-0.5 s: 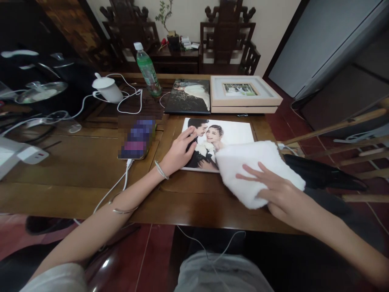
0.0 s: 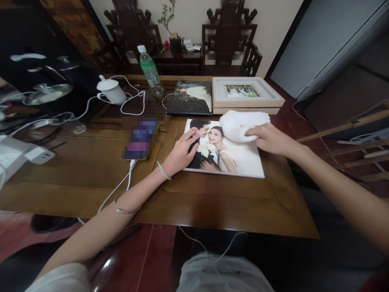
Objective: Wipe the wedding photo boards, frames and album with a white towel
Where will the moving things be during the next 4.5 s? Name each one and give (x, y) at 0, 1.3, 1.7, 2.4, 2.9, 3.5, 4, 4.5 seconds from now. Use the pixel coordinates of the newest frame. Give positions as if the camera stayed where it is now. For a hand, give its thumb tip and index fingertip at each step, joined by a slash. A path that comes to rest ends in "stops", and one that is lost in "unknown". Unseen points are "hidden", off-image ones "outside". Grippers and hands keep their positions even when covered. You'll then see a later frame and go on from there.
white towel: (243, 126) (250, 128) (255, 168) (249, 149) (240, 147) (245, 155) (239, 146) (239, 142)
right hand: (259, 140)/(243, 143) (257, 147)/(240, 144) (268, 191)/(249, 198) (256, 173)/(238, 175) (253, 164)/(231, 169) (252, 177)/(235, 180) (252, 165)/(230, 169) (242, 164)/(226, 166)

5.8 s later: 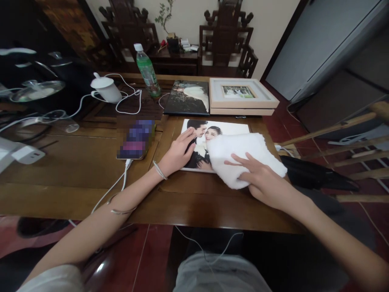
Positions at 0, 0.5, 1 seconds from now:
white towel: (244, 159) (241, 135) (246, 158)
right hand: (254, 180)/(234, 183) (247, 154)/(229, 155) (258, 179)/(236, 181)

